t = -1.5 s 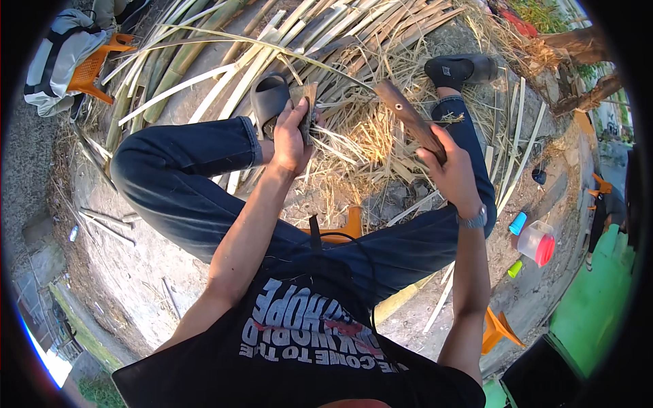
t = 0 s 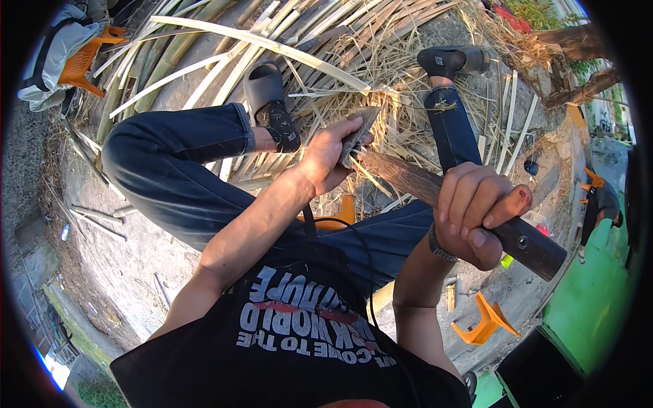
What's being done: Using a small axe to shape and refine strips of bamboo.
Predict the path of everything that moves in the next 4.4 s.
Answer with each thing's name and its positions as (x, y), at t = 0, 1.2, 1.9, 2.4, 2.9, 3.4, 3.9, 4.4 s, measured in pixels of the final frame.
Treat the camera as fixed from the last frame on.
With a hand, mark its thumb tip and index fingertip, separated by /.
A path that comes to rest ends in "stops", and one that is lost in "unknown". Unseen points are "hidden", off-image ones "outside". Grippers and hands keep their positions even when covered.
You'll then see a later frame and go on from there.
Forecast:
metal axe head: (359, 130) (348, 123) (361, 148) (367, 143) (358, 144) (350, 144) (356, 137) (324, 138)
brown wooden axe handle: (449, 199) (447, 182) (446, 210) (443, 203) (425, 201) (384, 167) (404, 150) (366, 128)
left hand: (357, 118)/(367, 126) (343, 107)/(351, 116) (366, 131)/(379, 138) (369, 135)/(376, 141) (376, 147)/(374, 145) (363, 144)/(355, 157) (373, 135)/(368, 141) (325, 124)/(324, 135)
right hand: (475, 233)/(492, 220) (436, 174)/(470, 155) (489, 251)/(477, 238) (455, 226)/(454, 220) (438, 214)/(441, 219) (377, 155)/(388, 150) (420, 148)/(425, 146) (378, 118)/(383, 128)

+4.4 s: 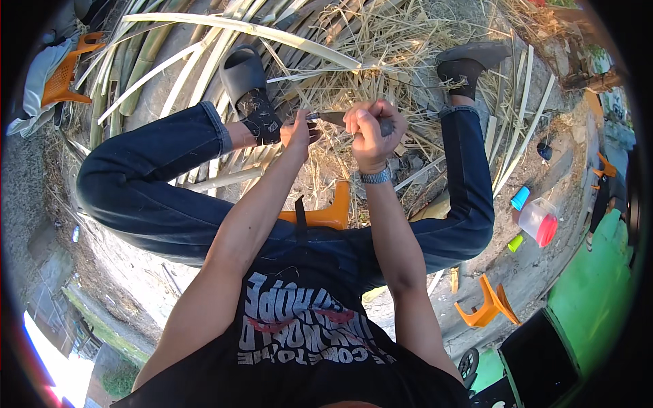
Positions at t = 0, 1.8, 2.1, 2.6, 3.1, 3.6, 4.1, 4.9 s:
brown wooden axe handle: (345, 120) (358, 121) (356, 126) (362, 110) (345, 108) (324, 117) (330, 118) (320, 123)
left hand: (309, 106)/(310, 116) (305, 103)/(306, 95) (300, 101)/(303, 100) (291, 107)/(293, 104) (306, 104)/(305, 99) (308, 105)/(307, 103) (309, 104)/(310, 101) (312, 103)/(312, 102)
right hand: (358, 108)/(365, 120) (342, 83)/(348, 90) (342, 86)/(349, 96) (387, 83)/(389, 95) (372, 99)/(375, 110) (334, 109)/(342, 116) (327, 110)/(335, 119) (317, 115)/(325, 124)

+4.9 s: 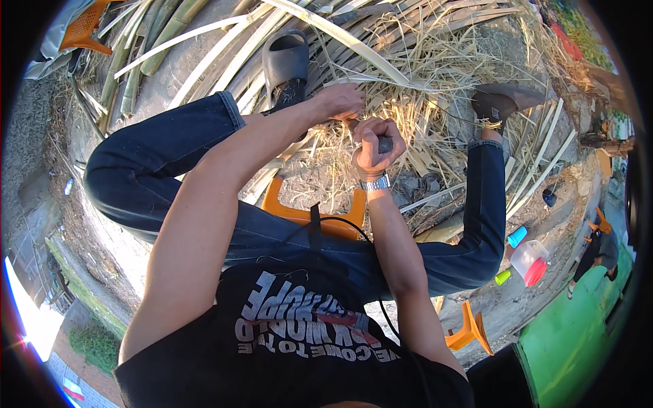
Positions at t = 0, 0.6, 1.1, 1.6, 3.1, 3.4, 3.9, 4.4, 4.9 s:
metal axe head: (347, 119) (345, 119) (340, 119) (344, 126) (353, 135) (358, 132) hidden hidden hidden
brown wooden axe handle: (367, 135) (366, 132) (357, 127) (351, 132) (356, 145) (353, 138) (350, 120) (337, 111) (324, 97)
left hand: (351, 107)/(350, 106) (347, 108)/(350, 103) (329, 125)/(325, 126) (333, 133)/(330, 136) (341, 136)/(339, 138) (341, 135)/(341, 136) (355, 121)/(347, 109) (351, 112)/(343, 110) (347, 105)/(343, 104)
right hand: (368, 127)/(372, 136) (367, 125)/(370, 133) (365, 123)/(368, 131) (346, 138)/(355, 142) (361, 160)/(369, 150) (353, 155)/(363, 150) (349, 101)/(367, 101) (478, 263)/(481, 262) (378, 243)/(387, 251)

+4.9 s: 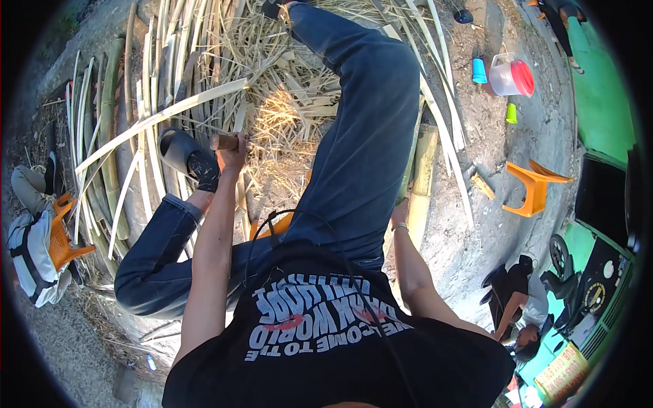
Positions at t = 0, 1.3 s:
thick green bamboo section: (421, 189) (271, 153)
right hand: (379, 195)/(395, 193) (309, 200)/(279, 133)

